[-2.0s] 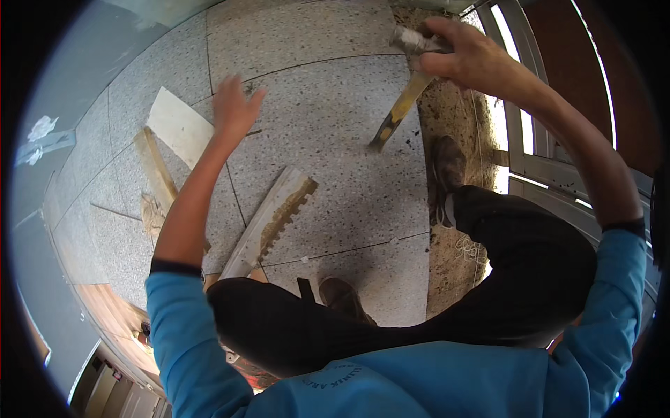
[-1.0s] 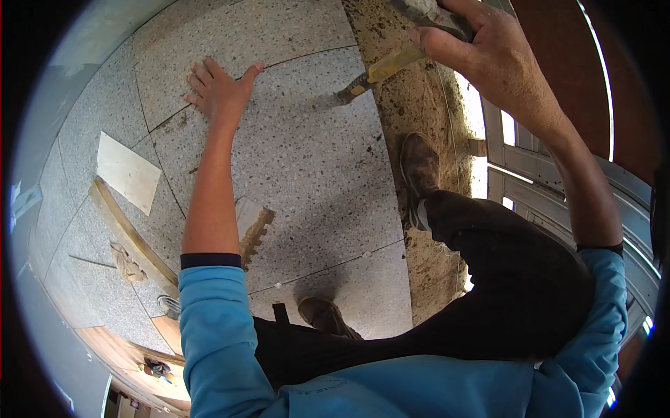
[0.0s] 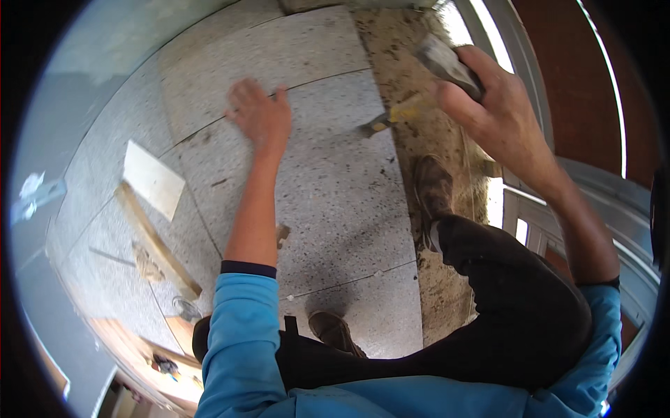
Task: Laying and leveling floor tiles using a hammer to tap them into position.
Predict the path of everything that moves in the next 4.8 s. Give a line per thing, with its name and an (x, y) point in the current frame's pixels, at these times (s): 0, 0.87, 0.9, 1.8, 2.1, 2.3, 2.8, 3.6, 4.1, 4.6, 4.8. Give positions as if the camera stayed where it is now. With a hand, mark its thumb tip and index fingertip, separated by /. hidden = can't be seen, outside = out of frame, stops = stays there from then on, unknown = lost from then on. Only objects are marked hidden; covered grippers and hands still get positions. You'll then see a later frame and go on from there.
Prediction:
hammer with yellow handle: (412, 104) (403, 108) (406, 107) (398, 107) (407, 105) (414, 93) outside (151, 16) (149, 24) (146, 32) (145, 37)
left hand: (292, 85)/(257, 77) (231, 102)/(184, 129) (229, 104)/(182, 130) (209, 84)/(176, 94) (197, 61)/(168, 69) (198, 61)/(167, 70) (221, 64)/(170, 71) unknown
right hand: (443, 91)/(449, 64) (443, 72)/(450, 68) (444, 75)/(449, 70) (429, 85)/(437, 72) (438, 94)/(441, 73) (445, 75)/(450, 66) unknown

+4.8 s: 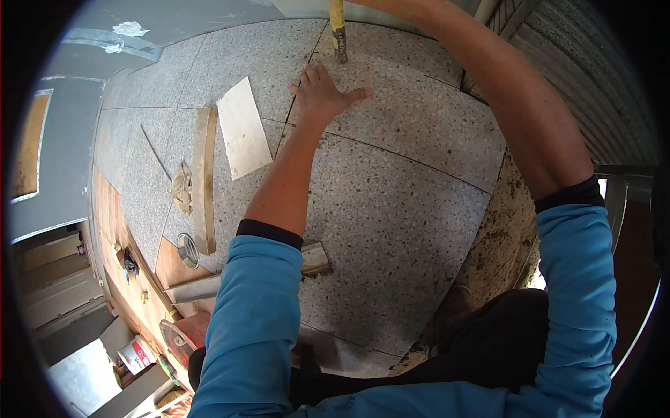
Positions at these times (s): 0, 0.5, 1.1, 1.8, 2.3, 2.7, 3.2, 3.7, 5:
hammer with yellow handle: (337, 15) (329, 18) (340, 14) (374, 6) (362, 3) (351, 8) (353, 12) (393, 20) (370, 55)

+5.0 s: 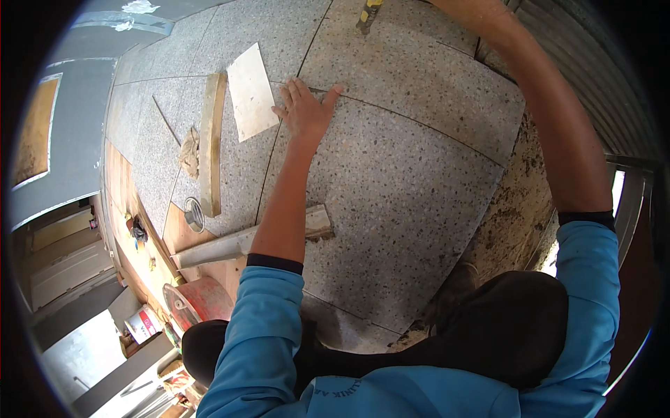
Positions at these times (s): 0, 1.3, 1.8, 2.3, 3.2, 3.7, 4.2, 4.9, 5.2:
hammer with yellow handle: (371, 10) (345, 28) (342, 29) (362, 40) (404, 37) (430, 87) (485, 130) (487, 130) (481, 107)
right hand: outside outside outside outside outside outside (536, 52)/(533, 58) (530, 50)/(524, 53) (534, 23)/(531, 33)

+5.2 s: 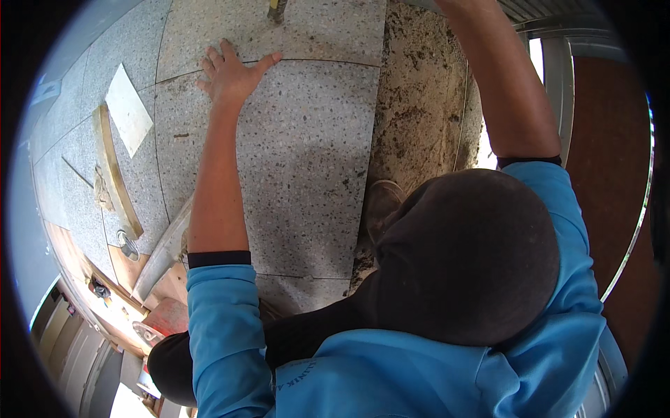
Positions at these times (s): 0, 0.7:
hammer with yellow handle: (277, 7) outside
left hand: (278, 59)/(221, 41) (307, 38)/(260, 8)

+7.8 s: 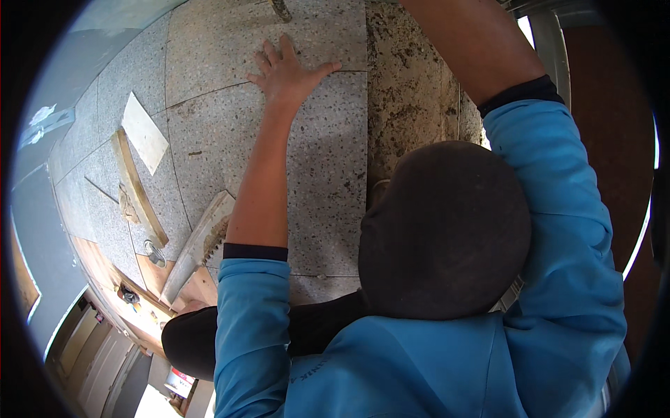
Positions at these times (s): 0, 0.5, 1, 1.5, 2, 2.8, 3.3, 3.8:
hammer with yellow handle: hidden hidden (269, 3) outside outside outside outside (168, 14)

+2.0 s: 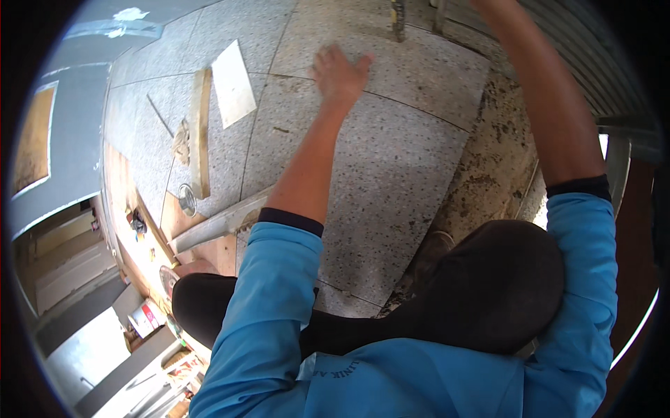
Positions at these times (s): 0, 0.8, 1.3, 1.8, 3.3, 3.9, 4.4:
hammer with yellow handle: (398, 13) outside outside outside (329, 0) (299, 13) (315, 25)
left hand: (371, 56)/(330, 42) (315, 67)/(276, 66) (365, 79)/(320, 51) (368, 79)/(323, 50) (323, 77)/(277, 70) (321, 78)/(273, 70) unknown

